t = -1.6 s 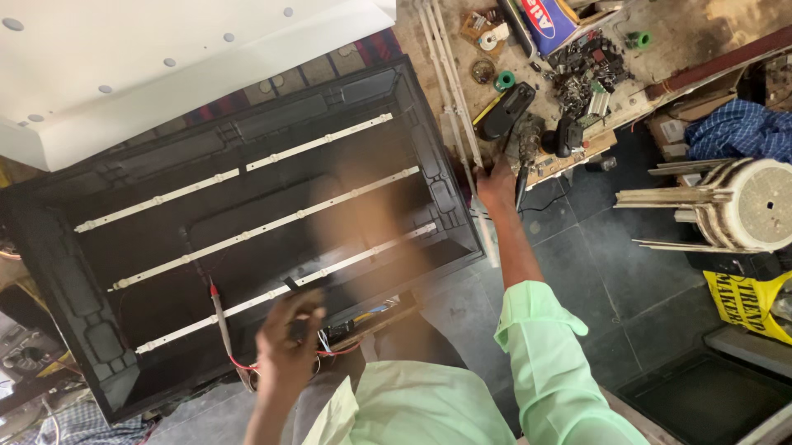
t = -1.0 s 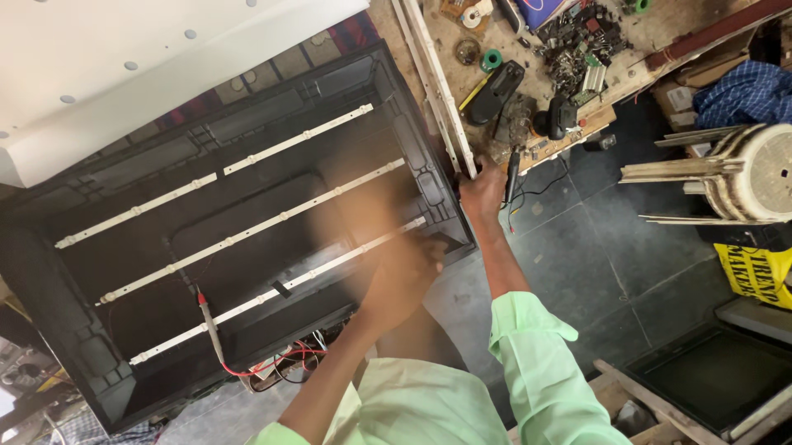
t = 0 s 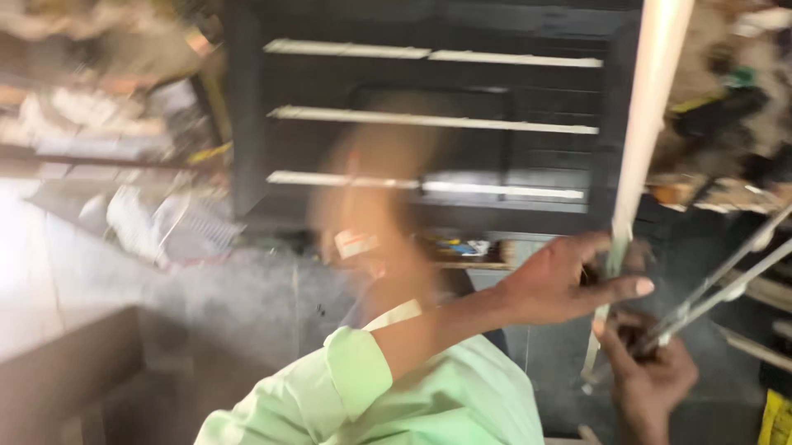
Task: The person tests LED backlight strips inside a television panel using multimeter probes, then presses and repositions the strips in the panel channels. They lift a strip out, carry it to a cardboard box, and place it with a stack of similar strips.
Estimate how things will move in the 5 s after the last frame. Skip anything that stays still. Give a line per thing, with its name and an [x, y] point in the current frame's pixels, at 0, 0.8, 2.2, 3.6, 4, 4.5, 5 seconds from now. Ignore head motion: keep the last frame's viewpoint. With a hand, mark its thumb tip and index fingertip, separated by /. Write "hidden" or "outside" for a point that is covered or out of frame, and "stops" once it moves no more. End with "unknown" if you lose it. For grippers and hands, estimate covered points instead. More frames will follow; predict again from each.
pair of white LED backlight strips: [631, 192] [253, 432] hidden outside outside outside outside
pair of white LED backlight strips: [715, 282] [459, 315] [399, 211] hidden hidden hidden hidden
left hand: [632, 291]/[622, 256] [271, 382]/[278, 373] [331, 319]/[336, 308] [280, 435]/[285, 420] outside outside outside
right hand: [601, 325]/[614, 319] [379, 341]/[383, 342] [324, 212]/[323, 198] [269, 407]/[257, 414] outside outside outside

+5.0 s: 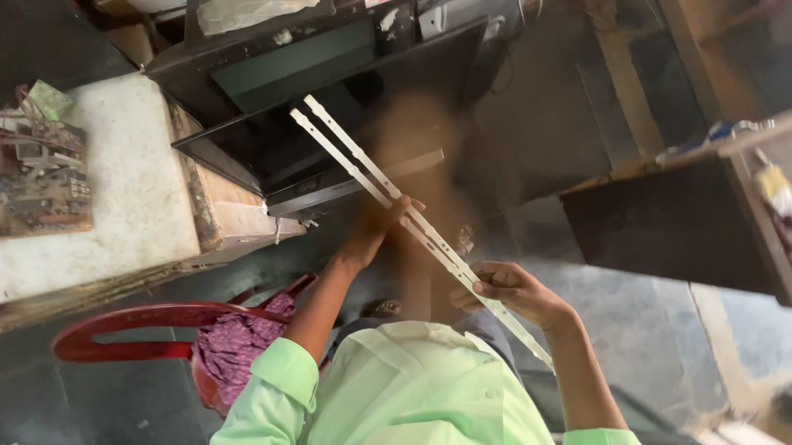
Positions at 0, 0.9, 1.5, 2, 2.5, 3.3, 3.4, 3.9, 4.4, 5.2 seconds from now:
pair of white LED backlight strips: [418, 227] [433, 104] [449, 20] outside outside outside outside outside outside outside
left hand: [408, 200]/[416, 207] [393, 88]/[394, 90] outside outside outside outside outside outside outside outside
right hand: [476, 284]/[459, 283] [515, 104]/[505, 118] [506, 42]/[500, 46] outside outside outside outside outside outside outside

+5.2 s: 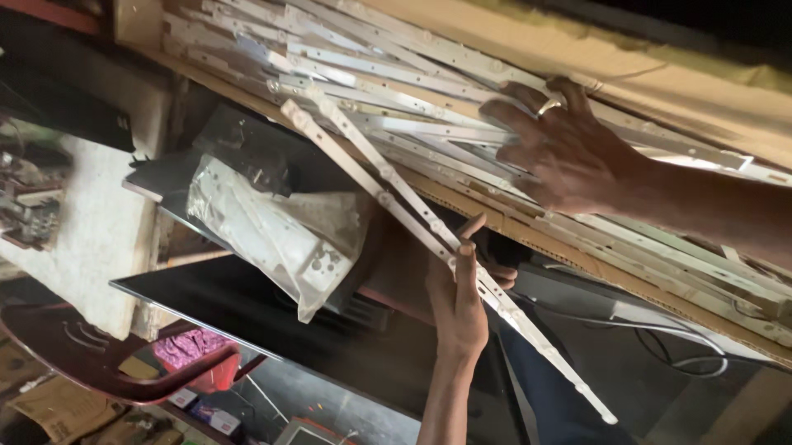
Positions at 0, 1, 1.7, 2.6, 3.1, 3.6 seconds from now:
pair of white LED backlight strips: [452, 253] [435, 237] [438, 230] [437, 221] [446, 217] [448, 209]
long cardboard box lid: [569, 59] [659, 84] [619, 67] [701, 49] [654, 61] [587, 72]
right hand: [521, 196]/[505, 167] [465, 142]/[455, 136] [454, 129]/[431, 90] [490, 118]/[482, 100] [497, 143]/[489, 143] [459, 163]/[458, 135]

